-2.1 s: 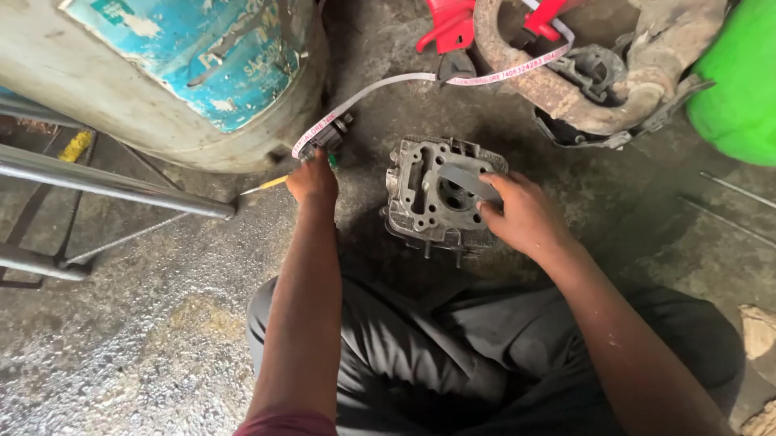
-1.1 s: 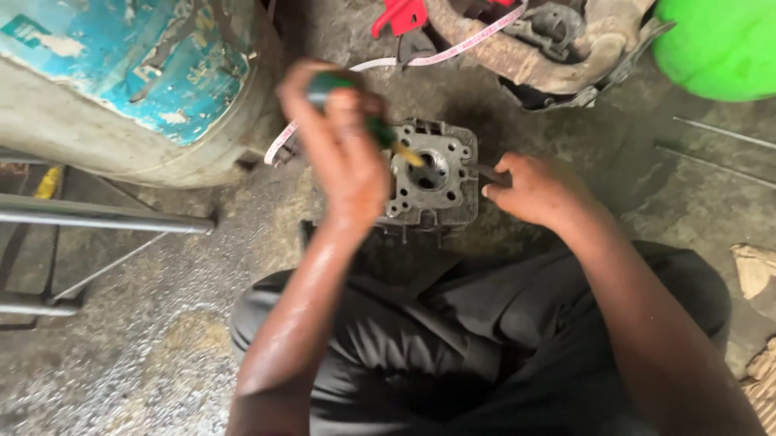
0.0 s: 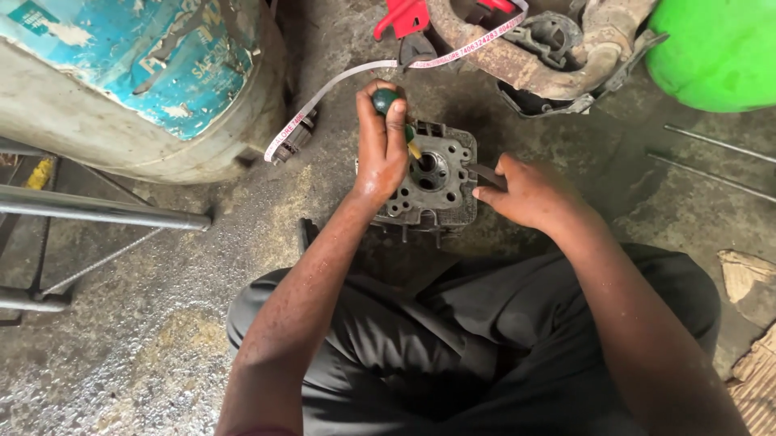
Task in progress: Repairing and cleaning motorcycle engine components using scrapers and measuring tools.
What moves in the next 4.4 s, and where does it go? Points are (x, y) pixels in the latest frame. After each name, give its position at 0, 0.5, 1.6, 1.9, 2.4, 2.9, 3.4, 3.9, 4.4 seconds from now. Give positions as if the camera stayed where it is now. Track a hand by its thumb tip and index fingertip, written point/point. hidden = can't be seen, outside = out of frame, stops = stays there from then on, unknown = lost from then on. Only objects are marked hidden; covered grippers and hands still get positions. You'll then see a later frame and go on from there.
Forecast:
flat steel saw blade scraper: (487, 174) (489, 175) (443, 147) (511, 151) (571, 152) (545, 164) (472, 211) (500, 157) (526, 130)
green screwdriver handle: (389, 108) (413, 115) (409, 131) (383, 122) (411, 140) (424, 146) (434, 161) (356, 98) (394, 89)
yellow-sleeved screwdriver shaft: (415, 153) hidden (425, 157) (455, 180) (489, 148) (485, 148) (447, 168) (426, 128) (418, 141)
left hand: (399, 102)/(394, 92) (428, 120)/(418, 101) (375, 67)/(397, 96) (346, 84)/(360, 88) (390, 116)/(415, 120) (414, 131)/(414, 125) (425, 146)/(405, 134) (349, 80)/(346, 70) (408, 95)/(400, 60)
right hand: (478, 194)/(505, 178) (476, 195)/(505, 177) (431, 174)/(437, 196) (485, 172)/(469, 174) (504, 153)/(499, 142) (500, 154)/(496, 137) (455, 177)/(462, 172) (494, 164)/(478, 142) (538, 149)/(522, 146)

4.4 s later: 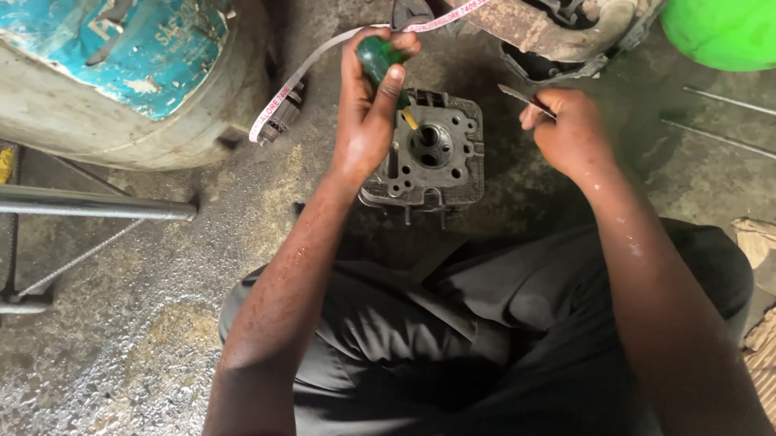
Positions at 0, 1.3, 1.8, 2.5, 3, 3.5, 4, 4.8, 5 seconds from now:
flat steel saw blade scraper: (529, 102) (513, 172) (482, 134) (475, 149) (479, 123) (477, 119) (480, 112) (405, 120) (421, 113)
green screwdriver handle: (381, 64) hidden (460, 157) (427, 111) (324, 106) (313, 95) (329, 99) (384, 120) (398, 118)
yellow-sleeved screwdriver shaft: (411, 122) hidden hidden hidden hidden (367, 131) (372, 135) hidden hidden
left hand: (397, 70)/(385, 30) (481, 193)/(494, 160) (466, 169)/(466, 132) (436, 122)/(429, 108) (348, 93)/(334, 94) (343, 88)/(352, 95) (358, 92)/(357, 96) (412, 116)/(400, 115) (416, 122)/(407, 121)
right hand: (543, 123)/(525, 120) (495, 189)/(515, 136) (480, 174)/(500, 120) (488, 168)/(499, 174) (507, 139)/(500, 148) (504, 143)/(508, 138) (509, 141)/(513, 132) (471, 196)/(474, 207) (461, 198)/(465, 202)

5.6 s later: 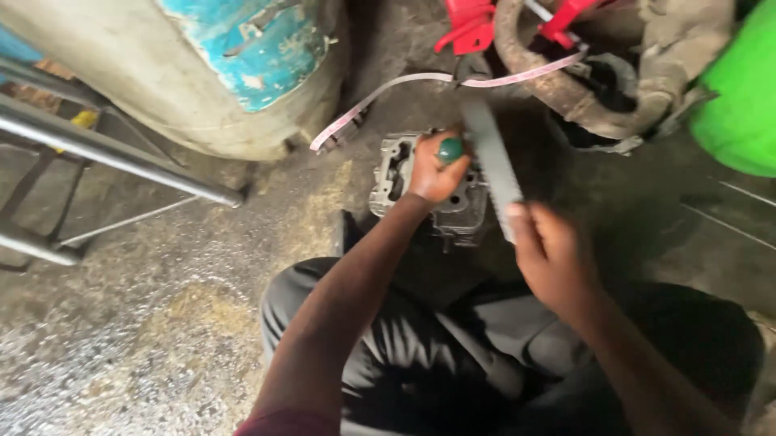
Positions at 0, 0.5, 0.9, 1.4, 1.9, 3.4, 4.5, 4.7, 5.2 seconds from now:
grey metal cylinder head: (430, 188) (430, 188) (430, 188) (430, 188) (430, 188) (441, 182) (469, 190) (473, 191) (459, 189)
flat steel saw blade scraper: (495, 167) (515, 141) (500, 161) (542, 138) (552, 134) hidden hidden hidden hidden
green screwdriver handle: (450, 151) (454, 137) (446, 142) (426, 108) (425, 102) (475, 174) (539, 152) (550, 126) (497, 170)
yellow-sleeved screwdriver shaft: hidden hidden hidden (439, 155) (438, 152) (513, 203) (582, 183) (565, 176) (537, 199)
left hand: (468, 154)/(461, 155) (466, 152)/(466, 145) (468, 141)/(466, 134) (460, 113)/(451, 125) (449, 108)/(447, 114) (425, 124)/(394, 134) (456, 138)/(457, 139) (462, 137)/(458, 142) (442, 128)/(435, 139)
right hand: (535, 208)/(530, 211) (535, 217)/(529, 229) (573, 215)/(563, 224) (606, 177)/(589, 197) (602, 168)/(580, 170) (517, 210)/(530, 210) (583, 194)/(592, 194) (558, 191)/(560, 198) (536, 215)/(550, 219)

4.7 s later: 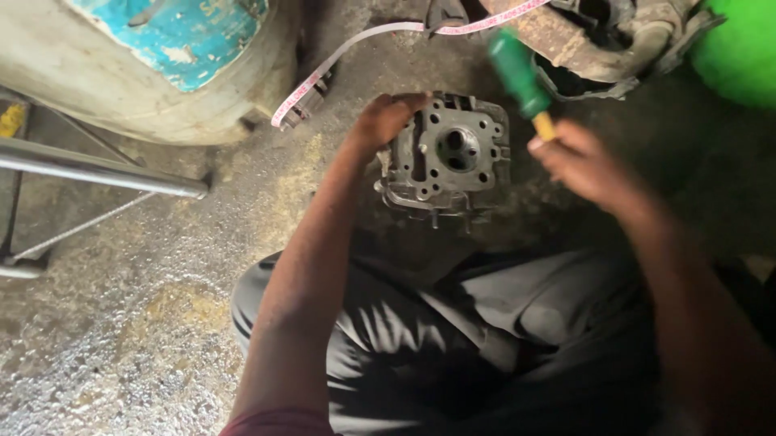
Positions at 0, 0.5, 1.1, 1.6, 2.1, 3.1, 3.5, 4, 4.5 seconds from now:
grey metal cylinder head: (446, 155) (432, 154) (422, 162) (425, 166) (433, 166) (424, 174) (431, 161) (419, 165) (411, 166)
green screwdriver handle: (518, 73) (466, 130) (532, 80) outside (571, 41) (400, 158) (379, 170) (377, 149) (377, 149)
yellow-sleeved screwdriver shaft: (544, 127) (518, 155) (562, 105) (560, 70) (502, 98) (452, 137) (433, 151) stops
left hand: (427, 96)/(425, 102) (403, 89)/(401, 102) (391, 132)/(377, 131) (404, 151)/(393, 112) (400, 136)/(404, 101) (411, 137)/(437, 98) (424, 164)/(417, 116) (400, 79)/(369, 56) (382, 7)/(358, 9)
right hand: (535, 145)/(539, 153) (516, 173)/(531, 176) (569, 115)/(579, 113) (573, 98)/(554, 69) (476, 103)/(481, 100) (441, 155)/(438, 136) (452, 138)/(464, 122) (453, 133)/(451, 128) (454, 130)/(466, 131)

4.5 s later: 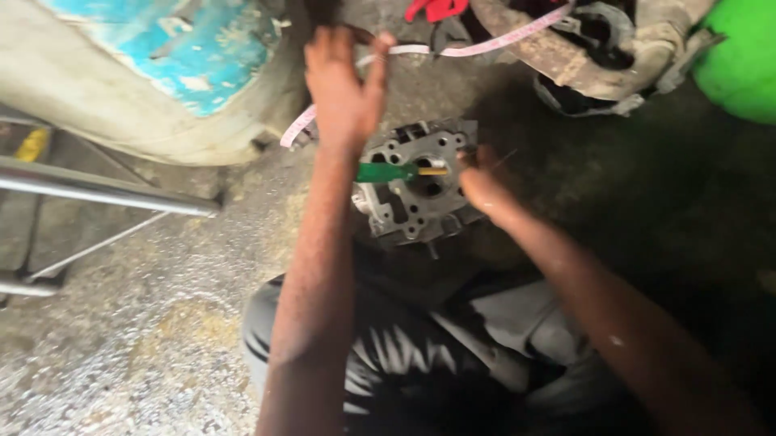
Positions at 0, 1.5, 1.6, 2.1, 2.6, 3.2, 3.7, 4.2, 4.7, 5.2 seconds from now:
grey metal cylinder head: (421, 184) (441, 188) (441, 188) (441, 188) (438, 185) (433, 188) (436, 194) (436, 195) (438, 188) (425, 189)
flat steel saw blade scraper: (469, 131) (469, 131) (469, 131) (469, 131) (469, 131) (469, 131) (486, 134) (491, 134) (502, 133) (467, 189)
green screwdriver handle: (384, 173) (384, 173) (384, 173) (407, 180) (416, 155) (511, 126) (547, 157) stops
left hand: (393, 39)/(370, 39) (449, 138)/(437, 136) (450, 139)/(437, 131) (411, 121)/(382, 158) (409, 156)/(389, 164) (416, 173)/(387, 165) (418, 183)/(389, 164) (406, 173)/(388, 132) (405, 164)/(400, 135) (404, 173)/(406, 150)
right hand: (463, 149)/(475, 149) (460, 150)/(492, 110) (445, 173)/(452, 133) (422, 187)/(417, 171) (414, 166)/(419, 161) (514, 149)/(530, 134) (483, 170)/(479, 154) (542, 155)/(540, 153) (511, 148)/(504, 132) (544, 108)/(526, 150)

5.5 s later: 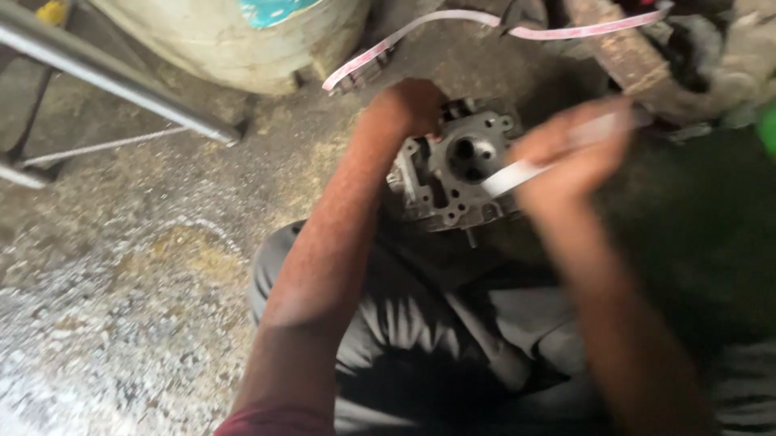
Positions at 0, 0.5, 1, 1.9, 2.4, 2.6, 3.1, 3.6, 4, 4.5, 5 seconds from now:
flat steel saw blade scraper: (558, 151) (651, 133) (537, 165) (580, 153) (632, 146) (659, 135) (597, 156) (621, 159) (613, 178) (626, 154) (626, 162)
left hand: (437, 141)/(441, 113) (423, 140)/(438, 108) (432, 139)/(439, 109) (436, 126)/(440, 116) (432, 125)/(448, 105) (432, 135)/(456, 97) (447, 137)/(467, 103) (444, 140)/(463, 104) (452, 132)/(470, 102) (446, 134)/(459, 101) (453, 134)/(460, 102)
right hand: (617, 111)/(574, 154) (598, 101)/(580, 144) (539, 107)/(529, 157) (553, 83)/(550, 138) (599, 75)/(599, 131) (586, 88)/(587, 106) (545, 120)/(550, 139) (545, 117)/(545, 132) (568, 122)/(558, 163) (572, 110)/(553, 146) (556, 118)/(552, 165)

